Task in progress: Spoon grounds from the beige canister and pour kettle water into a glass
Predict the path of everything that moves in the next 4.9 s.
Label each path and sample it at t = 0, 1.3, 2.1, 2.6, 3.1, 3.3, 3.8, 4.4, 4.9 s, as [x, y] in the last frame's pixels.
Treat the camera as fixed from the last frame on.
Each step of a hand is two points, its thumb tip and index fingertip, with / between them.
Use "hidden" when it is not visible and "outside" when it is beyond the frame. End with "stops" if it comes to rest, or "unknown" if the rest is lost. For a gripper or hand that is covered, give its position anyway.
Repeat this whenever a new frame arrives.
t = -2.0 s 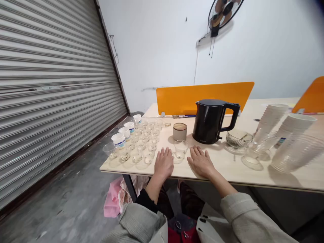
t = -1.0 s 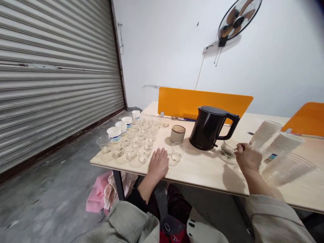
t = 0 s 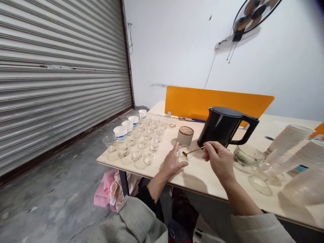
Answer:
long gold spoon: [195, 151] [192, 154] [192, 157] [270, 154] [250, 156] [249, 156] [252, 155] stops
left hand: [187, 164]/[179, 142] [186, 166]/[182, 148] [187, 166]/[182, 148] [187, 167]/[181, 148] [186, 167]/[183, 150] [186, 167]/[182, 149] [184, 166]/[181, 148] [172, 161]/[176, 151] [175, 161]/[175, 153]
right hand: [206, 142]/[203, 146] [200, 146]/[196, 150] [199, 152]/[196, 155] [293, 159]/[283, 155] [245, 146]/[253, 142] [250, 149]/[255, 151] [206, 162]/[204, 157] [196, 161]/[198, 153] [194, 163]/[197, 155]

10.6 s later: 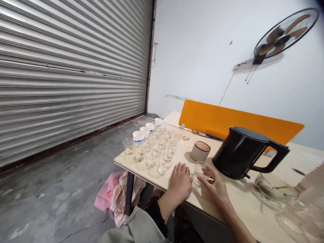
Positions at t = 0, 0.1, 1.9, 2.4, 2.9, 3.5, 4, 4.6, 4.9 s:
clear plastic cup: [200, 173] [201, 171] [186, 143] [185, 142] stops
clear plastic cup: [295, 219] [295, 219] [295, 219] [295, 219] [295, 219] [295, 219] [295, 220] [293, 220] [309, 214]
left hand: [192, 177]/[188, 167] [192, 178]/[188, 167] [192, 178]/[194, 169] [193, 178]/[193, 168] [198, 189]/[191, 173] [193, 189]/[190, 175] stops
right hand: [199, 174]/[205, 166] [199, 171]/[206, 163] [184, 135]/[191, 132] [175, 139]/[177, 136] [190, 156]/[193, 148] outside [310, 224]/[306, 229] [310, 225]/[309, 231] outside

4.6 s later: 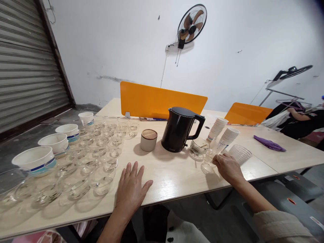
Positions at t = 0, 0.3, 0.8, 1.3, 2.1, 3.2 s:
clear plastic cup: [209, 162] [216, 157] [159, 159] [149, 159] [150, 156] [150, 156]
beige canister: [148, 142] [148, 142] [148, 142] [148, 142] [148, 137] [152, 179]
round wooden lid: [149, 134] [149, 134] [149, 134] [149, 134] [150, 129] [153, 174]
left hand: [148, 179]/[142, 167] [148, 180]/[142, 167] [142, 175]/[140, 166] [143, 174]/[141, 165] [144, 174]/[141, 164] [160, 186]/[151, 163]
right hand: [215, 160]/[215, 164] [222, 156]/[223, 160] [166, 159]/[166, 164] [157, 158]/[152, 154] [145, 133]/[150, 124] [151, 179]/[152, 158]

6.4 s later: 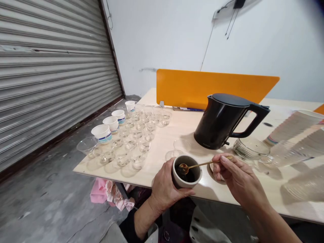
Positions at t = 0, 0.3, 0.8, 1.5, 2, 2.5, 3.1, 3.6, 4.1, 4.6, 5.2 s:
long gold spoon: [202, 165] [199, 170] [197, 165] [204, 164] [195, 149] [192, 149] [234, 159] [284, 156] [264, 156] [262, 155] [262, 155]
beige canister: [186, 173] [186, 174] [187, 173] [186, 173] [187, 173] [187, 173] [186, 173] [185, 174] [185, 174] [189, 177] [193, 177]
round wooden lid: [215, 171] [215, 171] [215, 171] [215, 171] [215, 171] [215, 171] [215, 171] [215, 171] [215, 171] [228, 177] hidden
left hand: [195, 192]/[176, 158] [195, 192]/[176, 159] [195, 192]/[176, 159] [196, 192]/[177, 158] [194, 191]/[177, 158] [194, 192]/[177, 158] [193, 190]/[176, 159] [192, 188]/[176, 159] [191, 188]/[175, 159] [195, 192]/[179, 161] [202, 194]/[185, 161]
right hand: [221, 157]/[214, 160] [214, 165]/[207, 168] [212, 161]/[205, 163] [224, 159]/[218, 162] [212, 154]/[205, 152] [203, 157]/[196, 155] [263, 168]/[255, 165] [312, 168]/[300, 162] [270, 156]/[275, 153] [214, 170]/[214, 157] [204, 178]/[205, 154]

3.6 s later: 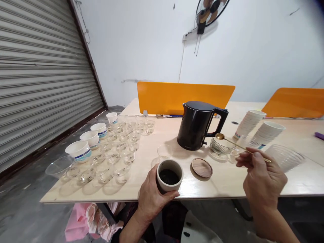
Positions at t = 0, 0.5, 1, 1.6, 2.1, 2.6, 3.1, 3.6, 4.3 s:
long gold spoon: [239, 146] [232, 149] stops
beige canister: [170, 178] [170, 177] [174, 179] [177, 179] [172, 181] [179, 183] [163, 126] [163, 132] [162, 137]
round wooden lid: [201, 168] [201, 168] [199, 168] [188, 173] [171, 176] [181, 177] [165, 117] [165, 124] [164, 130]
left hand: [177, 190]/[160, 164] [176, 190]/[159, 164] [180, 193]/[163, 165] [186, 193]/[168, 164] [180, 185]/[169, 163] [188, 197]/[171, 163] [171, 129]/[158, 117] [169, 134]/[158, 126] [169, 140]/[157, 130]
right hand: [255, 152]/[249, 149] [234, 148]/[238, 145] [196, 169]/[195, 156] [184, 176]/[182, 154] [173, 180]/[167, 162] [202, 178]/[198, 153] [205, 172]/[198, 164] [204, 176]/[198, 167] [201, 176]/[195, 168]

